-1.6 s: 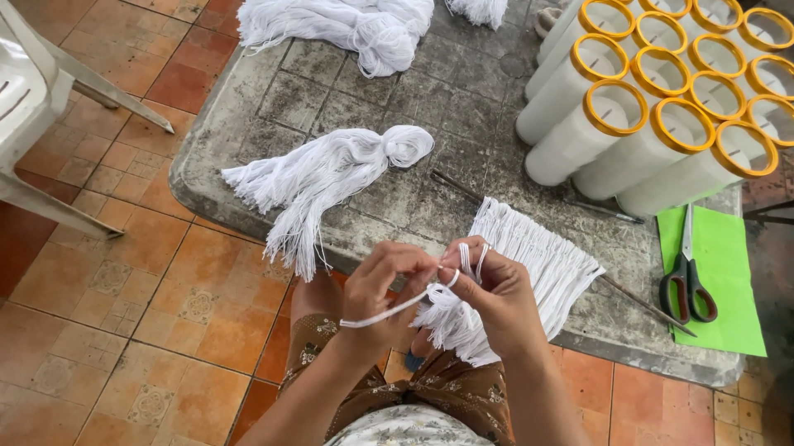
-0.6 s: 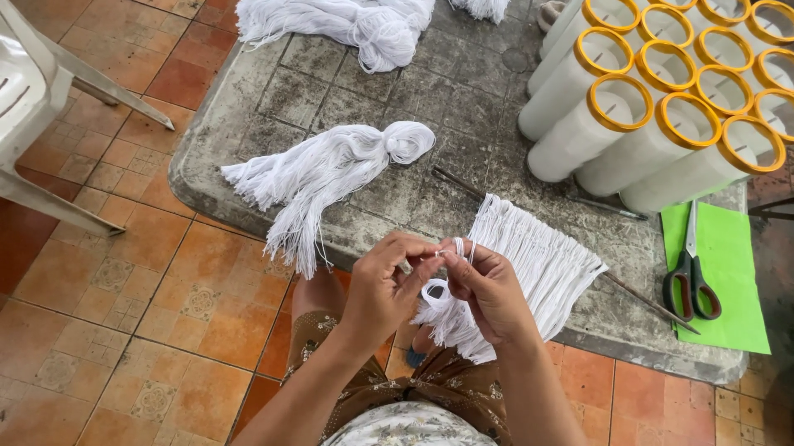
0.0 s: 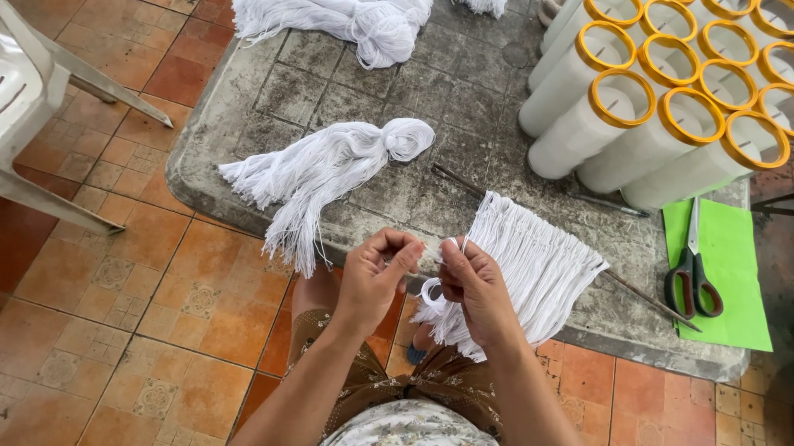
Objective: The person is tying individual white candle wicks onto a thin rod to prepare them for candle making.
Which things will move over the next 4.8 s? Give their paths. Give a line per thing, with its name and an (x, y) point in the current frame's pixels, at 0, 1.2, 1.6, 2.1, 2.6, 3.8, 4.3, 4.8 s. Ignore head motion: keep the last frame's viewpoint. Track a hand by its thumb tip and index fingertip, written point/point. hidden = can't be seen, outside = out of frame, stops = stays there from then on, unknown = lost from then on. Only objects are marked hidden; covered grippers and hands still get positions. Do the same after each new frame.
knotted bundle of white wicks: (325, 167) (325, 167) (325, 167) (325, 167) (307, 178) (313, 196) (310, 195) (325, 193)
small bunch of looped white wicks: (459, 248) (447, 252) (455, 249) (495, 257) (491, 219) (444, 213) (581, 327) (597, 297)
single white wick: hidden hidden hidden hidden hidden hidden (456, 288) (486, 389)
left hand: (419, 247)/(419, 253) (434, 264)/(433, 252) (432, 265)/(425, 254) (412, 232)/(405, 216) (375, 188)/(369, 163) (390, 203)/(378, 199) (383, 197)/(374, 185) (506, 403)/(468, 383)
right hand: (447, 245)/(442, 261) (470, 238)/(423, 229) (490, 227)/(451, 211) (599, 231)/(580, 250) (519, 207)/(512, 182) (414, 214)/(418, 211) (532, 338)/(535, 329) (539, 327)/(544, 327)

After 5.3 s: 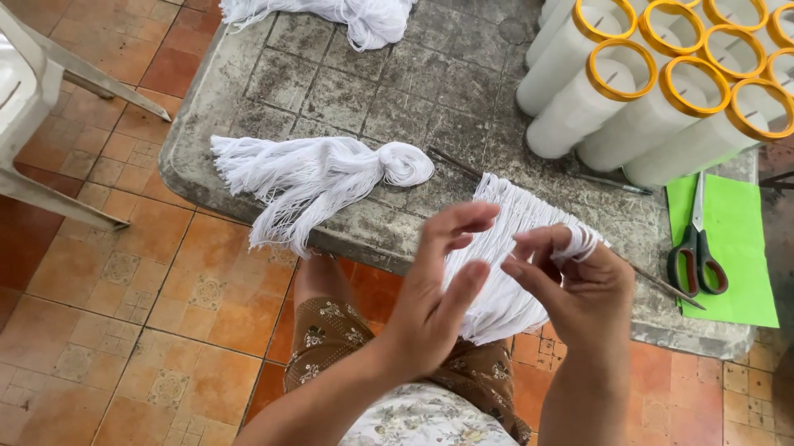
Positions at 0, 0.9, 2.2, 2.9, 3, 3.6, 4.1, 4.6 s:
small bunch of looped white wicks: (577, 243) (530, 216) (442, 236) (454, 227) (466, 220) (552, 203) (474, 224) (477, 257)
single white wick: (456, 296) (432, 231) (405, 240) (409, 233) (426, 225) (433, 211) (428, 240) (422, 274)
left hand: (480, 264)/(489, 211) (383, 236)/(381, 229) (389, 232)/(388, 240) (434, 251)/(447, 254) (420, 250)/(435, 265) (346, 221)/(347, 222) (406, 227)/(413, 221) (427, 278)/(434, 275)
right hand: (507, 263)/(523, 247) (554, 199)/(536, 206) (411, 244)/(412, 240) (427, 238)/(427, 226) (443, 224)/(440, 221) (556, 189)/(547, 189) (442, 229)/(437, 203) (429, 285)/(423, 272)

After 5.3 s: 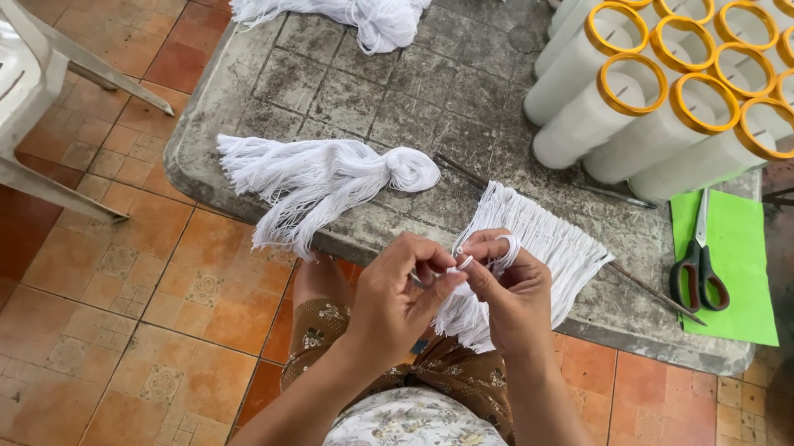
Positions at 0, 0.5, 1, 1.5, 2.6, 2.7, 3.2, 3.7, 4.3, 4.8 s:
knotted bundle of white wicks: (324, 175) (324, 175) (324, 175) (324, 175) (324, 175) (324, 175) (324, 175) (310, 177) stops
small bunch of looped white wicks: (506, 251) (494, 252) (468, 248) (477, 239) (477, 251) (477, 250) (460, 259) (448, 186) (434, 176) (449, 187)
single white wick: (455, 266) (455, 252) (438, 258) (440, 265) (463, 252) (464, 248) hidden hidden hidden hidden
left hand: (460, 272)/(449, 269) (451, 257)/(451, 254) (425, 247)/(433, 258) (429, 258)/(427, 268) (469, 259)/(461, 262) (465, 256)/(460, 262) (425, 250)/(418, 238) (369, 187)/(379, 166) stops
right hand: (458, 260)/(464, 255) (457, 257)/(455, 261) (452, 254)/(446, 264) (471, 245)/(448, 246) (500, 232)/(492, 240) (499, 234)/(490, 232) (481, 233)/(480, 240) (419, 179)/(416, 168) (404, 178)/(409, 176) (422, 187)/(426, 186)

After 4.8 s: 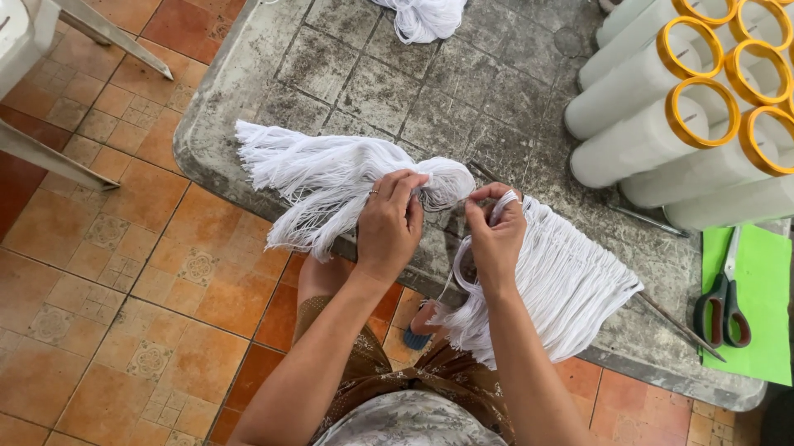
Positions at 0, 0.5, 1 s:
small bunch of looped white wicks: (500, 207) (479, 196) (575, 339)
right hand: (470, 203)/(474, 202) (448, 196)/(456, 199) (531, 374)/(536, 379)

